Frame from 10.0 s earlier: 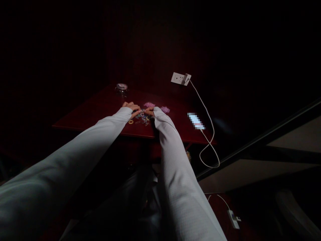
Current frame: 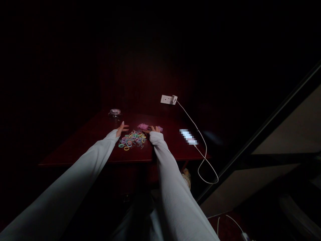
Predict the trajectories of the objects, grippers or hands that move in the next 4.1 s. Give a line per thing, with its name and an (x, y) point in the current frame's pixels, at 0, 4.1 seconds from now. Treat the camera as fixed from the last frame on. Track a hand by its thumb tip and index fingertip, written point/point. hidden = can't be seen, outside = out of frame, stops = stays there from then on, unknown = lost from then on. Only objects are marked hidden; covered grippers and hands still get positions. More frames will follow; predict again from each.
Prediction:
right hand: (149, 132)/(143, 131) (141, 126)/(137, 132)

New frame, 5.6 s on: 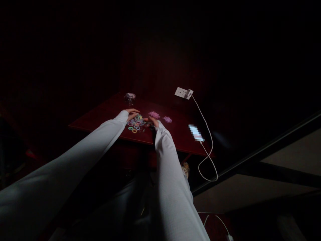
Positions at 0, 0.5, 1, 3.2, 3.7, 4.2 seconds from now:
left hand: (140, 113)/(139, 113) (138, 113)/(138, 114) (138, 120)/(137, 118) (137, 106)/(138, 111) (138, 107)/(139, 112) (134, 106)/(139, 105)
right hand: (148, 114)/(143, 120) (144, 118)/(145, 119) (137, 122)/(143, 120) (142, 109)/(142, 111) (142, 110)/(143, 109) (132, 128)/(136, 118)

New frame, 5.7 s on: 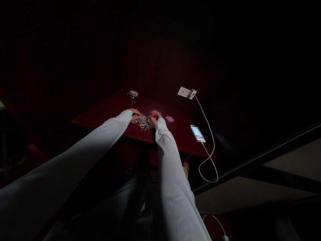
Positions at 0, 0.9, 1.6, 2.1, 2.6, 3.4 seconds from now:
left hand: (143, 117)/(141, 118) (140, 112)/(140, 114) (140, 109)/(139, 114) (142, 115)/(141, 116) stops
right hand: (148, 115)/(149, 117) (140, 112)/(141, 121) (147, 121)/(149, 119) (147, 116)/(143, 117) (145, 121)/(145, 120) (143, 121)/(146, 122)

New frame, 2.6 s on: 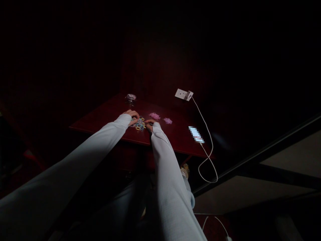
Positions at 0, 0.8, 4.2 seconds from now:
right hand: (144, 124)/(143, 123) (141, 124)/(144, 125) (147, 118)/(146, 120)

